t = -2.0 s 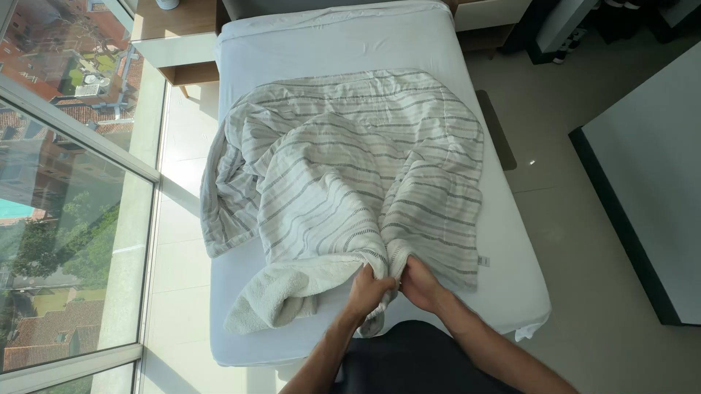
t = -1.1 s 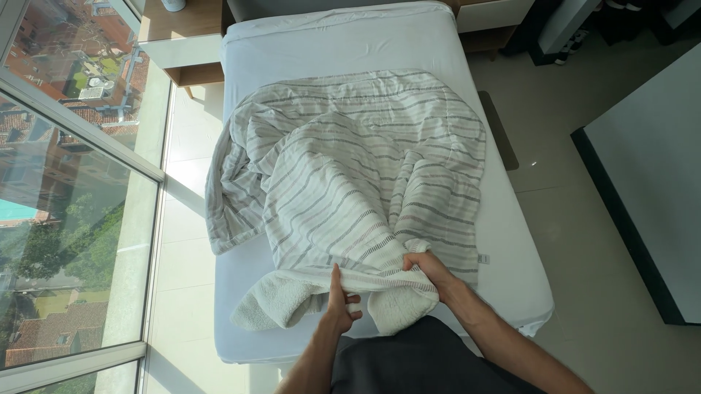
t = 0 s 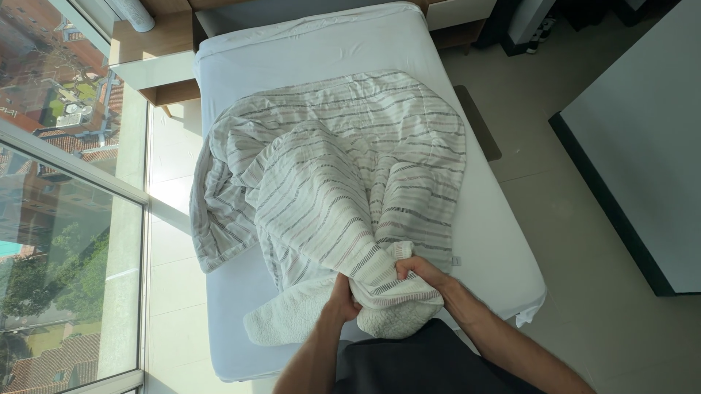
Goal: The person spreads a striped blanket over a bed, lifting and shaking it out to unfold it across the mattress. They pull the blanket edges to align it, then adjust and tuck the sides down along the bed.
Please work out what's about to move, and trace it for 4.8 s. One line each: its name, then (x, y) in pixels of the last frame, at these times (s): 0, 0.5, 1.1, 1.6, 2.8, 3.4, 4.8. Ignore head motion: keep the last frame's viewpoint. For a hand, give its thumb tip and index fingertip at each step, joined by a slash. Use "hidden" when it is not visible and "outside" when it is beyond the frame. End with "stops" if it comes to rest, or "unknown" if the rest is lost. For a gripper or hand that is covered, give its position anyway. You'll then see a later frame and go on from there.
striped white blanket: (332, 186) (333, 190) (328, 204) (326, 166) (303, 150) (323, 194) (320, 177)
left hand: (349, 261)/(372, 272) (298, 258)/(301, 259) (287, 348)/(286, 355) (179, 153)/(187, 145) (105, 121)/(114, 128) (247, 296)/(248, 302) (142, 208)/(162, 199)
right hand: (401, 276)/(387, 278) (408, 255)/(398, 251) (445, 316)/(459, 312) (428, 115)/(433, 96) (449, 91)/(443, 80) (431, 248)/(433, 248) (477, 153)/(472, 140)

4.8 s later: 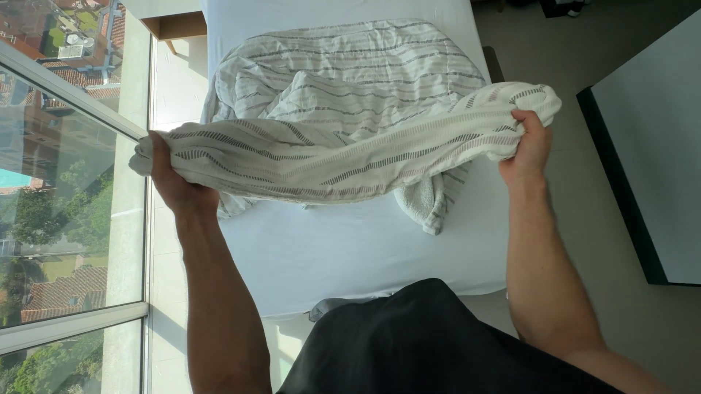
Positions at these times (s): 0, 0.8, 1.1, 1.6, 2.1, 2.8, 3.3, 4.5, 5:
striped white blanket: (345, 126) (348, 158) (351, 140) (355, 158) (358, 144) (374, 156) (356, 154) (336, 153) (333, 159)
left hand: (160, 144)/(180, 137) (231, 249)/(239, 254) (191, 214)/(198, 216) (266, 244)/(263, 241) (367, 250)/(361, 244) (328, 269)/(329, 255) (312, 270)/(309, 265) (403, 275)/(385, 261) (312, 254)/(336, 260)
right hand: (517, 112)/(513, 97) (469, 218)/(468, 215) (520, 162)/(514, 156) (465, 227)/(462, 217) (369, 216)/(357, 208) (498, 150)/(479, 143) (370, 288)/(350, 266) (390, 236)/(384, 230) (376, 273)/(367, 262)

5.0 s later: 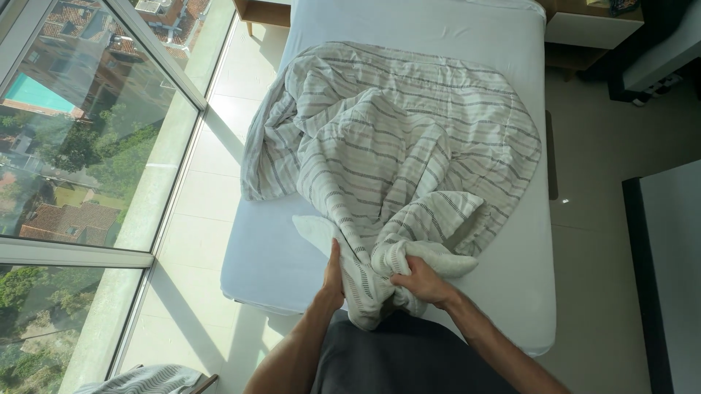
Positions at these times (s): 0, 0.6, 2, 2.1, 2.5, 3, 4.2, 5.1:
striped white blanket: (381, 159) (380, 165) (379, 176) (382, 176) (385, 174) (388, 178) (392, 183) (380, 200)
left hand: (334, 241)/(352, 254) (321, 227)/(322, 222) (257, 294)/(252, 306) (274, 286)/(270, 294) (306, 261)/(298, 256) (288, 288)/(280, 295) (193, 239)/(191, 242) (140, 282)/(128, 285)
right hand: (392, 278)/(385, 265) (472, 251)/(472, 245) (492, 338)/(503, 338) (491, 323)/(494, 326) (472, 283)/(476, 279) (445, 343)/(461, 341) (553, 330)/(565, 333) (581, 336)/(599, 330)

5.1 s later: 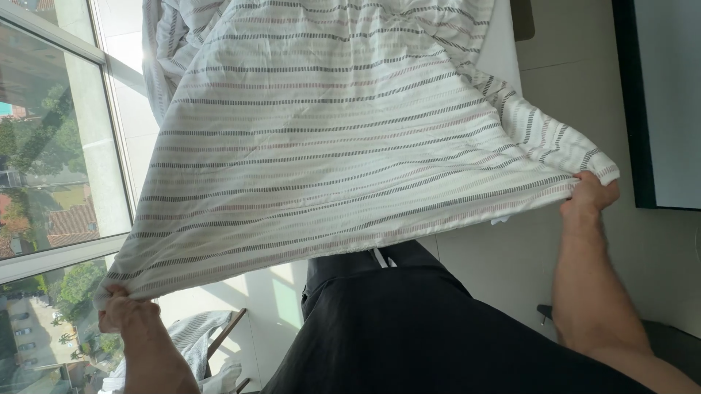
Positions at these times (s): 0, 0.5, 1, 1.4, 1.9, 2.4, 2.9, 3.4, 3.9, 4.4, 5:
striped white blanket: (329, 109) (326, 108) (330, 115) (325, 99) (326, 109) (337, 124) (331, 122) (336, 123) (330, 122) stops
left hand: (119, 288)/(108, 295) (115, 286)/(113, 294) (135, 295)/(129, 300) (191, 248)/(191, 252) (223, 291)/(214, 291) (184, 326)/(177, 326) (226, 295)/(220, 297) (229, 309)/(229, 312) (257, 269)/(259, 268) (270, 282)/(271, 283) (331, 265)/(331, 268)
right hand: (580, 175)/(597, 162) (592, 189)/(607, 175) (605, 203)/(613, 189) (549, 176)/(556, 171) (523, 203)/(530, 199) (589, 216)/(601, 209) (532, 220)/(538, 221) (537, 222)/(556, 224) (497, 210)/(495, 208) (474, 237)/(472, 237) (412, 249)/(411, 248)

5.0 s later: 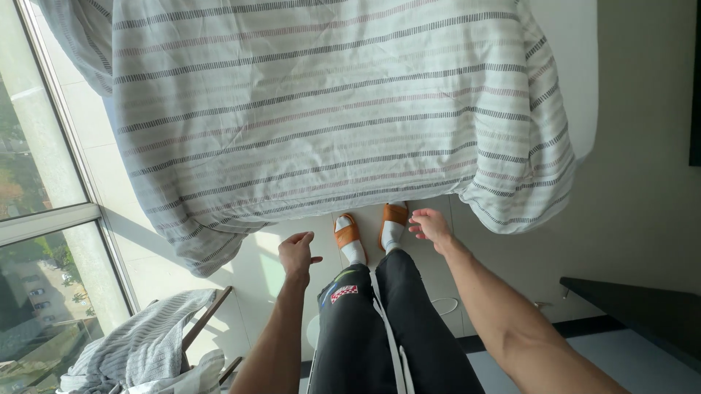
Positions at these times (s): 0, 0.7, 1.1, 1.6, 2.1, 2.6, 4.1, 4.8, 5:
striped white blanket: (323, 60) (323, 60) (313, 65) (262, 4) outside outside outside outside outside
left hand: (311, 233)/(311, 235) (322, 240)/(322, 242) (321, 240)/(323, 244) (292, 235)/(323, 224) (70, 246)/(89, 220) outside outside (7, 227)/(43, 220) unknown
right hand: (414, 215)/(413, 213) (397, 194)/(403, 185) (402, 199)/(401, 190) (411, 249)/(399, 235) (486, 199)/(495, 205) (653, 118)/(601, 92) (614, 245)/(595, 238) (549, 169)/(534, 168) unknown

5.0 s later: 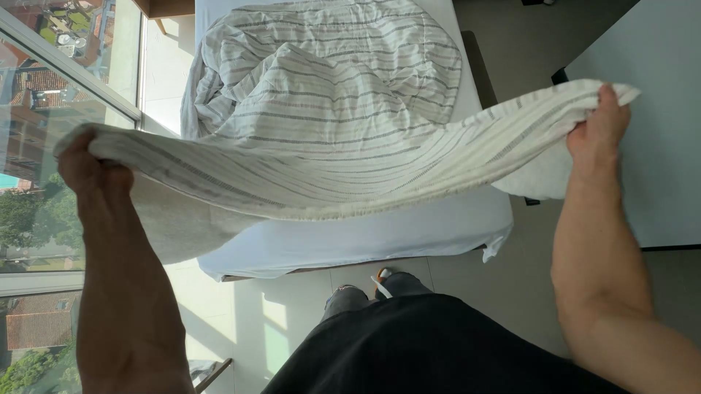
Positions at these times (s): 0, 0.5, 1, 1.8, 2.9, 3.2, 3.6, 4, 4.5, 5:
striped white blanket: (334, 126) (345, 101) (343, 143) (345, 157) (354, 168) (359, 176) stops
left hand: (91, 143)/(96, 131) (120, 234)/(108, 233) (177, 248)/(170, 256) (171, 315)/(164, 318) (237, 314)/(233, 321) (237, 314)/(238, 316) (249, 311)/(249, 315) (271, 317)/(269, 321) (333, 303)/(332, 307) (353, 322)/(352, 328)
right hand: (606, 96)/(602, 89) (610, 178)/(602, 175) (532, 224)/(523, 221) (569, 245)/(563, 250) (522, 288)/(522, 289) (519, 287)/(522, 290) (512, 288)/(512, 291) (480, 301)/(479, 301) (444, 313)/(449, 314) (449, 304)/(444, 302)

